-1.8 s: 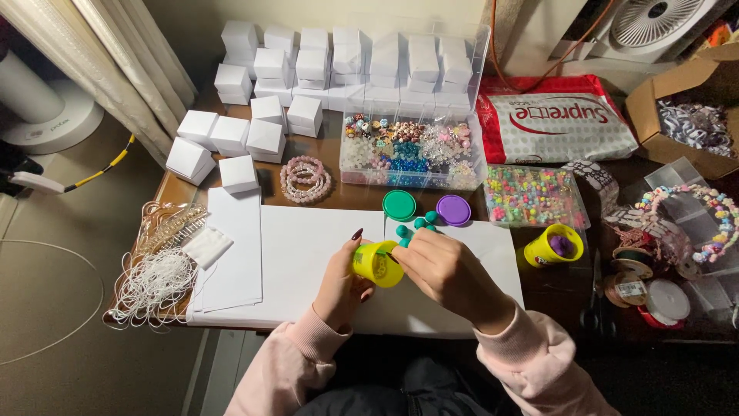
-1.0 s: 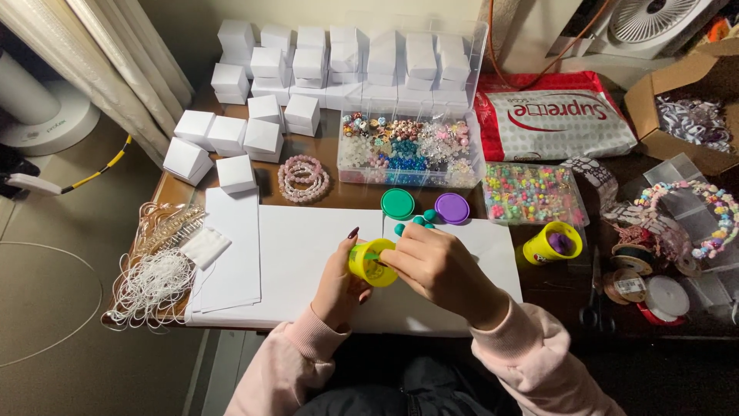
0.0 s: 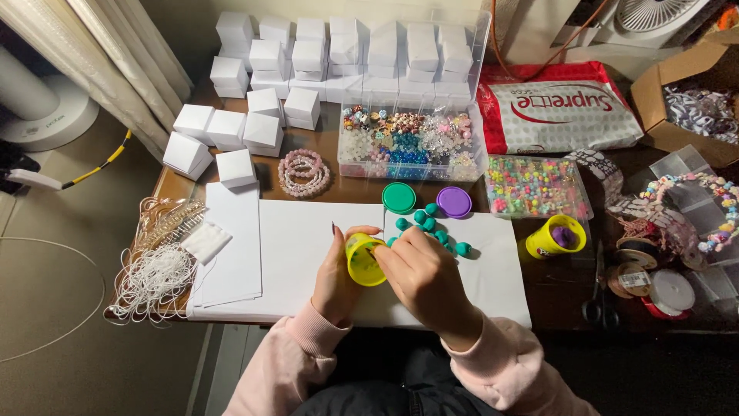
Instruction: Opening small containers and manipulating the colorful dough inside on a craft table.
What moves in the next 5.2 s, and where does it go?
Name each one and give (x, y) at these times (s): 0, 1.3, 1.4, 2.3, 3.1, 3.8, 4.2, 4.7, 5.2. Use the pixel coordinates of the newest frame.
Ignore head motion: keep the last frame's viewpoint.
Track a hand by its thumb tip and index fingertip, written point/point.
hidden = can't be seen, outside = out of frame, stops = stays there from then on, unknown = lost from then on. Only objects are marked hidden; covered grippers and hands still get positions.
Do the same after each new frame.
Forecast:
left hand: (338, 230)/(377, 231) (355, 233)/(378, 234) (355, 234)/(377, 230) (355, 235)/(376, 225) (348, 235)/(372, 223) stops
right hand: (376, 249)/(377, 253) (391, 244)/(398, 264) (393, 245)/(400, 267) (387, 254)/(394, 276) (387, 250)/(392, 267) (385, 248)/(389, 266) (380, 252)/(383, 272) (389, 244)/(392, 268) (382, 248)/(384, 268)

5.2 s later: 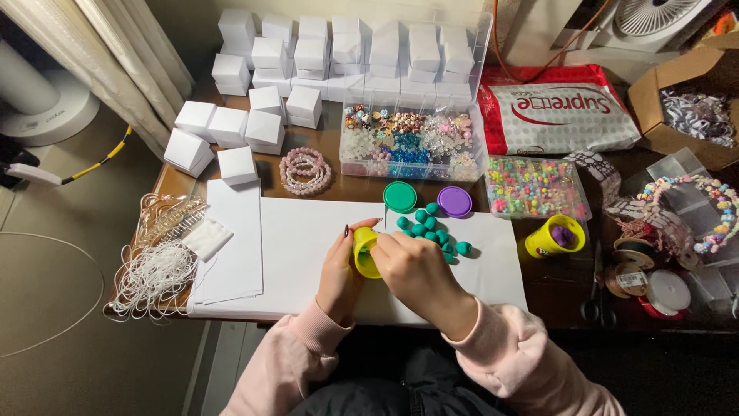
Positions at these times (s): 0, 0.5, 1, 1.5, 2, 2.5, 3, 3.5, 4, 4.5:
small blue plastic sculpting tool: (372, 247) (371, 247) (374, 246) (373, 247) (372, 247) hidden hidden hidden hidden (368, 265)
right hand: (386, 245)/(387, 266) (390, 244)/(390, 265) (393, 242)/(395, 265) (394, 241)/(395, 262) (393, 241)/(393, 265) (388, 240)/(388, 262) (391, 241)/(393, 264) (381, 257)/(383, 276) (375, 265)/(377, 277) (381, 263)/(379, 270)

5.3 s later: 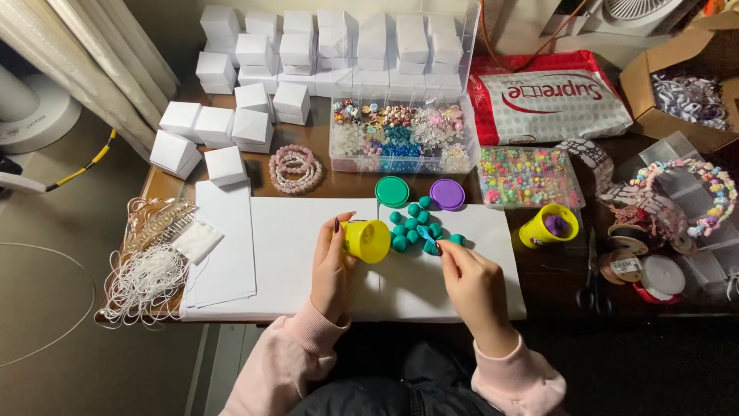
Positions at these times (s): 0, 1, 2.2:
right hand: (447, 252)/(438, 244) (432, 247)/(427, 246) (438, 250)/(433, 244)

